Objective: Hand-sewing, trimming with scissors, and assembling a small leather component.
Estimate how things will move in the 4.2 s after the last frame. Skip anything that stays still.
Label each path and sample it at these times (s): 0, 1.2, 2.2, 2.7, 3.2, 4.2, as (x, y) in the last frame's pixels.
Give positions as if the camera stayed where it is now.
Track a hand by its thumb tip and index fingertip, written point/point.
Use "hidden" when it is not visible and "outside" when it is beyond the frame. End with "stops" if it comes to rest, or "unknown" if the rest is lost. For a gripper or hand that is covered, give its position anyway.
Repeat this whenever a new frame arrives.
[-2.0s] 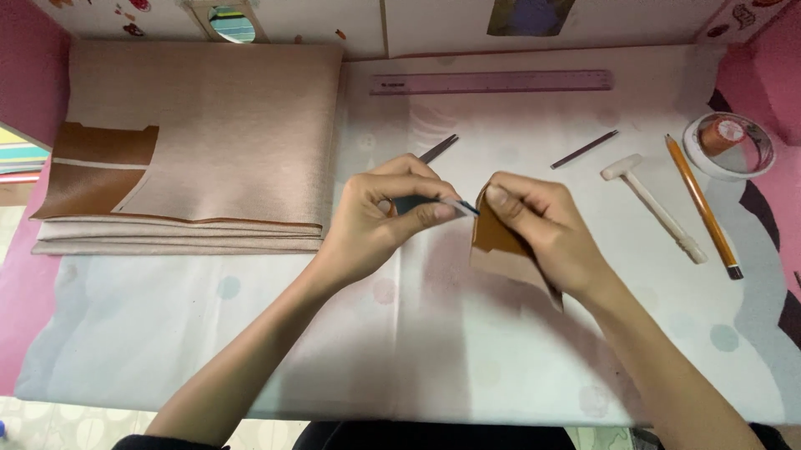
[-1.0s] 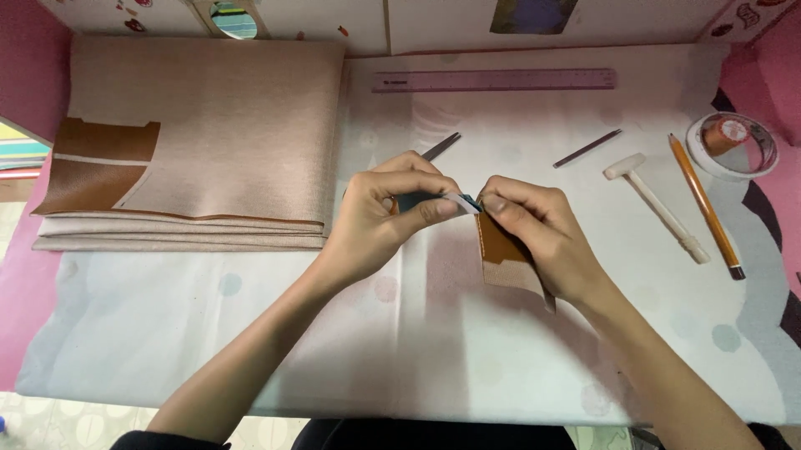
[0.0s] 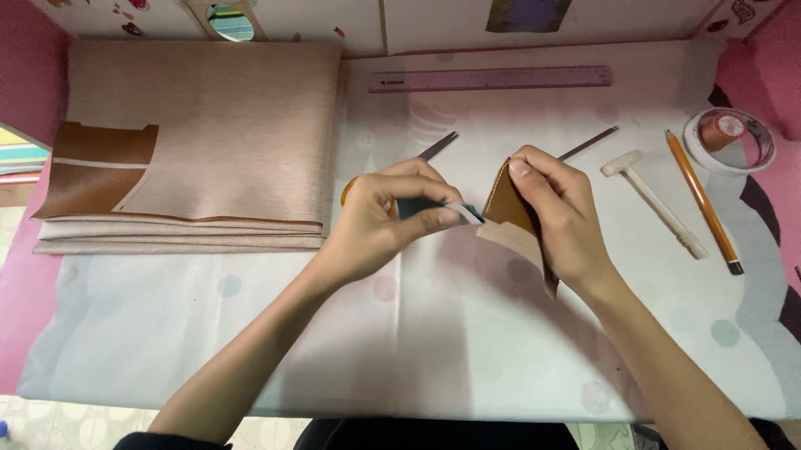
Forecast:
small brown stitched leather piece: (514, 225) (510, 204) (518, 213) (527, 217) (529, 218) (502, 180)
blue sandpaper piece: (436, 207) (441, 230) stops
orange-handled scissors: (425, 155) (403, 175) (464, 182) (462, 187) (462, 191) (426, 193)
left hand: (461, 214)/(467, 204) (364, 213)/(349, 191) (434, 231)/(428, 212) (427, 222)/(414, 225) (431, 225)/(412, 229) (457, 229)/(446, 201)
right hand: (515, 167)/(509, 200) (508, 156)/(510, 161) (509, 156)/(502, 162) (504, 165)/(501, 163) (505, 172)/(502, 171) (531, 141)/(540, 144)

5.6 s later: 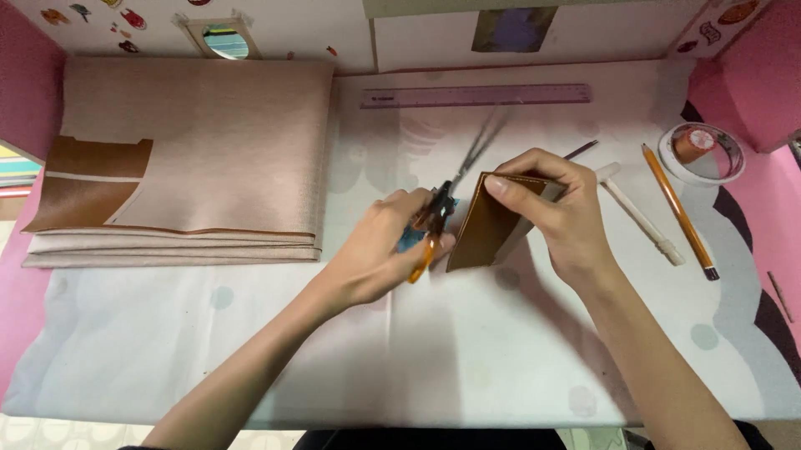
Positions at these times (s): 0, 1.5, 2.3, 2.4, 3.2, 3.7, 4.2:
small brown stitched leather piece: (493, 222) (514, 212) (554, 173) (551, 174) (502, 217) (501, 229) (504, 227)
blue sandpaper piece: (417, 235) (417, 235) (417, 235) (417, 235) (424, 209) (435, 174) (453, 213)
orange-handled scissors: (448, 194) (449, 186) (400, 142) (399, 150) (400, 168) stops
left hand: (444, 243)/(438, 226) (429, 235)/(432, 223) (375, 178)/(368, 156) (368, 174)/(366, 164) (427, 221)/(416, 202) (436, 199)/(435, 170) (465, 225)/(469, 206)
right hand: (487, 182)/(492, 183) (506, 175)/(515, 172) (599, 127)/(598, 136) (588, 129)/(594, 133) (504, 166)/(497, 169) (488, 182)/(484, 187) (486, 179)/(488, 192)

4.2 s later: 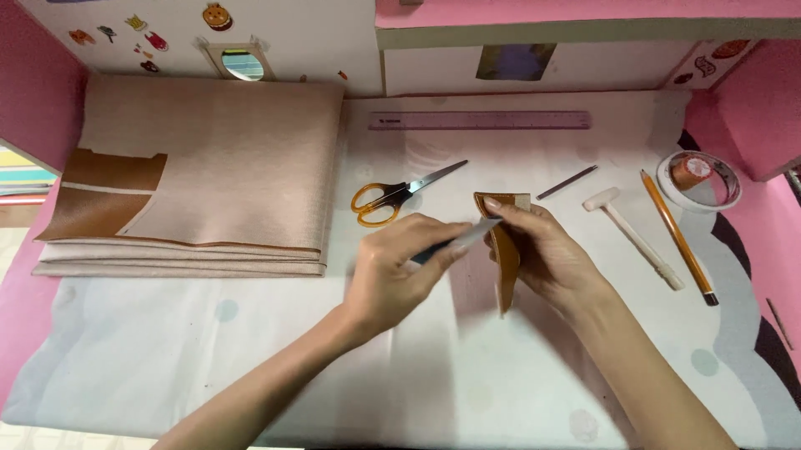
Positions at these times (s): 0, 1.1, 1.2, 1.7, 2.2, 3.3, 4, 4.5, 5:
small brown stitched leather piece: (504, 250) (510, 247) (511, 243) (513, 240) (515, 237) (515, 234) (514, 232) (517, 229) (509, 250)
blue sandpaper piece: (456, 241) (439, 228) (449, 247) (472, 260) (518, 294) (490, 246) (520, 288) (519, 295) (440, 212)
left hand: (467, 248)/(470, 229) (443, 234)/(447, 219) (462, 248)/(470, 231) (474, 267)/(489, 250) (483, 300)/(508, 288) (470, 261)/(482, 250) (483, 289)/(505, 288) (488, 290)/(506, 290) (432, 212)/(443, 204)
right hand: (487, 203)/(489, 215) (476, 201)/(482, 216) (484, 201)/(490, 218) (484, 199)/(490, 215) (492, 190)/(514, 219) (489, 191)/(500, 212) (489, 187)/(500, 210) (495, 184)/(505, 208) (481, 203)/(485, 217)

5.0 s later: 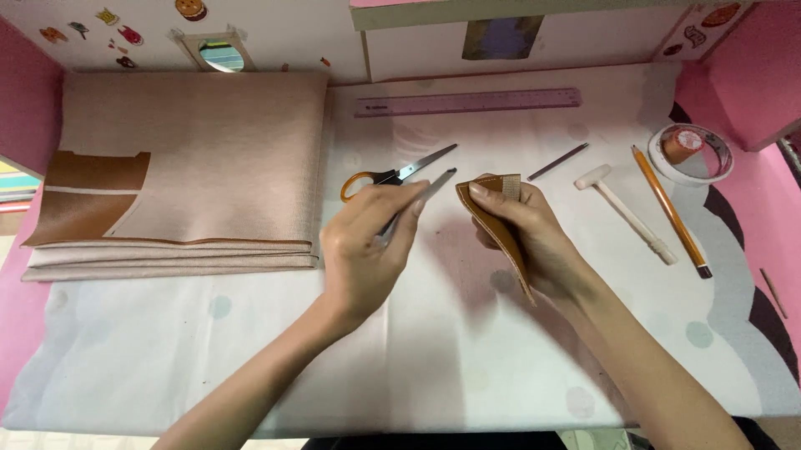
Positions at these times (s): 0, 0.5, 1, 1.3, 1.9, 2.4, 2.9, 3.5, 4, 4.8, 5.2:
small brown stitched leather piece: (498, 233) (492, 243) (494, 245) (494, 244) (495, 218) (487, 221) (471, 217) (483, 219) (482, 219) (469, 219) (469, 221)
blue sandpaper piece: (423, 198) (430, 196) (442, 206) (472, 238) (429, 227) (422, 232) (447, 250) (418, 226) (418, 224) (404, 212) (405, 211)
left hand: (417, 198)/(427, 189) (416, 203)/(428, 196) (425, 212)/(440, 203) (448, 241)/(464, 239) (438, 232)/(435, 215) (438, 226)/(442, 218) (450, 245)/(459, 241) (425, 218)/(435, 212) (432, 222)/(437, 215) (409, 208)/(418, 199) (408, 206)/(417, 197)
right hand: (467, 187)/(473, 201) (470, 193)/(465, 207) (470, 201)/(465, 215) (471, 183)/(473, 206) (461, 200)/(476, 202) (458, 204)/(478, 217) (452, 208)/(482, 227) (459, 195)/(493, 235) (459, 198)/(495, 242) (453, 209)/(491, 248) (454, 210)/(490, 249)

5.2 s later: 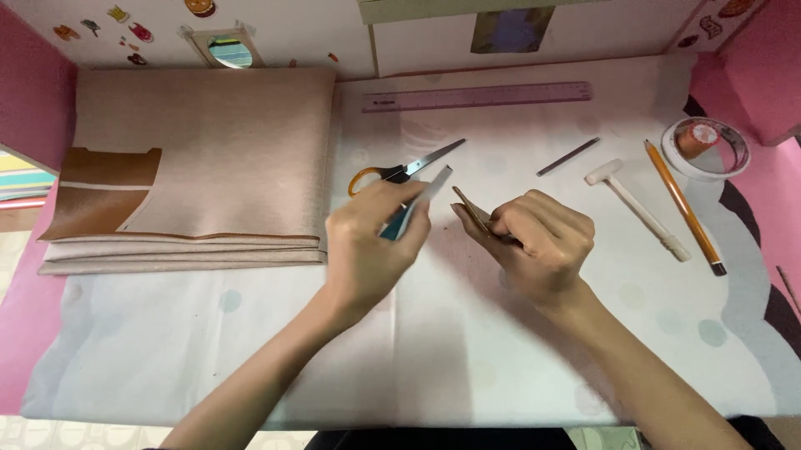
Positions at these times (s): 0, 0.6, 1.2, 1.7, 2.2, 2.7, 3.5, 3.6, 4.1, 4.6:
small brown stitched leather piece: (479, 215) (472, 220) (503, 238) (527, 238) (513, 220) (530, 212) (484, 216) (485, 222) (520, 230) (514, 236)
blue sandpaper piece: (416, 205) (408, 201) (443, 233) (480, 263) (500, 263) (521, 280) (430, 222) (452, 232) (444, 213) (449, 225)
left hand: (419, 200)/(428, 191) (415, 196)/(418, 183) (458, 227)/(469, 220) (487, 262)/(504, 256) (488, 267)/(506, 258) (495, 267)/(511, 273) (454, 229)/(464, 217) (460, 234)/(473, 226) (456, 221)/(458, 204) (460, 227)/(467, 214)
right hand: (465, 204)/(501, 243) (462, 200)/(500, 218) (482, 179)/(471, 194) (496, 165)/(487, 187) (502, 161)/(488, 180) (528, 155)/(514, 176) (456, 201)/(460, 181) (459, 199)/(463, 198) (495, 173)/(487, 196) (485, 182)/(487, 209)

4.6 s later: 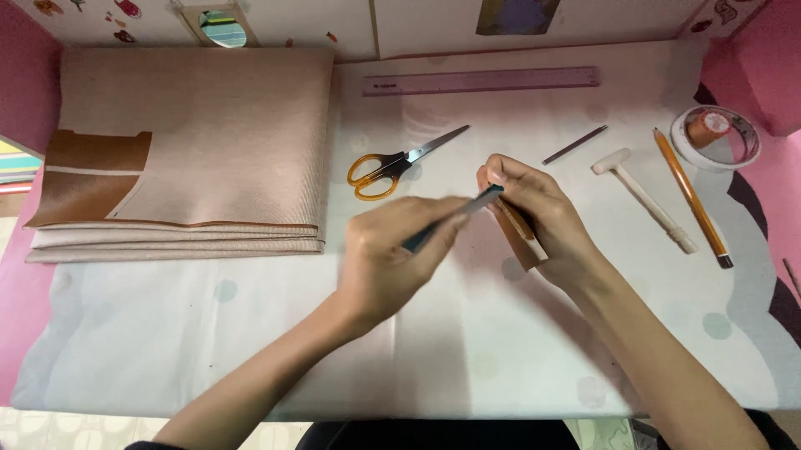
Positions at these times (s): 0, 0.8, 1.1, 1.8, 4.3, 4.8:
small brown stitched leather piece: (518, 229) (517, 231) (514, 230) (520, 223) (425, 187) (425, 187)
blue sandpaper piece: (452, 216) (458, 224) (457, 217) (502, 238) (375, 215) (375, 215)
left hand: (463, 219)/(471, 205) (469, 223)/(482, 213) (468, 221)/(476, 208) (484, 245)/(506, 239) (388, 165)/(402, 153) (388, 161)/(404, 154)

